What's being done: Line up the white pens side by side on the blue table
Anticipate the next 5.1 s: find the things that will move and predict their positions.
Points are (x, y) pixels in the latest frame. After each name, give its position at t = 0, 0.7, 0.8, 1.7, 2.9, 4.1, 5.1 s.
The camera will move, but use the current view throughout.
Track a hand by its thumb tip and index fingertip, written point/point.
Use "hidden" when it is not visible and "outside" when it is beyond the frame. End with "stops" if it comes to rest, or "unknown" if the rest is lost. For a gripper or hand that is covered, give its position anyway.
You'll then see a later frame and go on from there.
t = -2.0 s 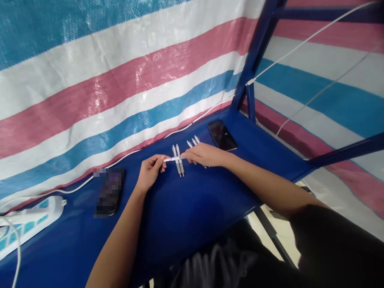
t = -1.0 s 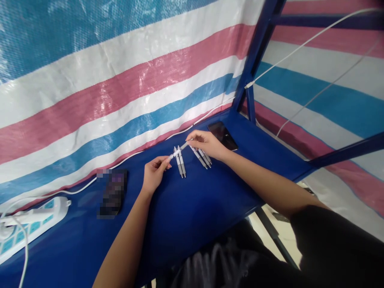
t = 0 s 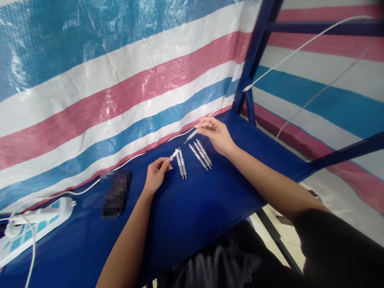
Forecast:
white pen with gray grip: (181, 147) (180, 153) (180, 152) (181, 158) (195, 158) (198, 154) (195, 154)
left hand: (170, 158)/(172, 163) (173, 160)/(173, 166) (173, 160)/(173, 166) (172, 159)/(171, 162) (182, 147)/(178, 141) (183, 158)/(183, 147) (177, 150)/(173, 144)
right hand: (195, 130)/(199, 121) (187, 142)/(190, 137) (187, 143)/(190, 138) (185, 149)/(192, 157) (186, 159)/(180, 141) (187, 149)/(186, 140) (184, 153)/(183, 139)

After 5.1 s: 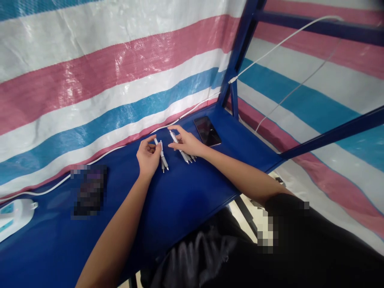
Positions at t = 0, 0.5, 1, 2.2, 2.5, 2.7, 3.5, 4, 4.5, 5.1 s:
white pen with gray grip: (161, 154) (157, 155) (156, 156) (154, 143) (157, 144) (156, 145) (157, 142) (169, 136) (167, 135) (163, 137)
left hand: (161, 143)/(157, 137) (159, 141)/(153, 137) (159, 142)/(154, 138) (148, 134)/(148, 130) (152, 137)/(151, 138) (150, 134)/(148, 143) (148, 136)/(147, 141) (163, 144)/(162, 145) (161, 143)/(162, 145) (151, 139)/(153, 154)
right hand: (168, 146)/(167, 131) (168, 144)/(168, 129) (167, 144)/(166, 131) (159, 148)/(175, 157) (165, 149)/(179, 154) (167, 149)/(178, 152) (170, 139)/(176, 140) (180, 123)/(183, 116) (181, 118)/(185, 115) (172, 133)/(175, 130)

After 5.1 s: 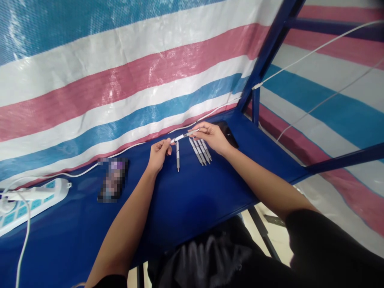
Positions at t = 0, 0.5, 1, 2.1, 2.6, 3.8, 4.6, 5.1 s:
white pen with gray grip: (183, 137) (183, 138) (182, 141) (178, 144) (177, 137) (181, 147) (184, 148) (189, 144)
left hand: (171, 138)/(170, 152) (171, 138)/(170, 151) (173, 138)/(172, 150) (171, 137)/(172, 141) (170, 132)/(172, 136) (183, 138)/(175, 129) (187, 137)/(181, 131) (194, 135)/(186, 125)
right hand: (191, 133)/(193, 131) (189, 136)/(191, 136) (192, 130)/(198, 144) (186, 146)/(195, 149) (185, 136)/(191, 151) (213, 139)/(226, 123) (222, 136)/(220, 119) (225, 139)/(223, 121)

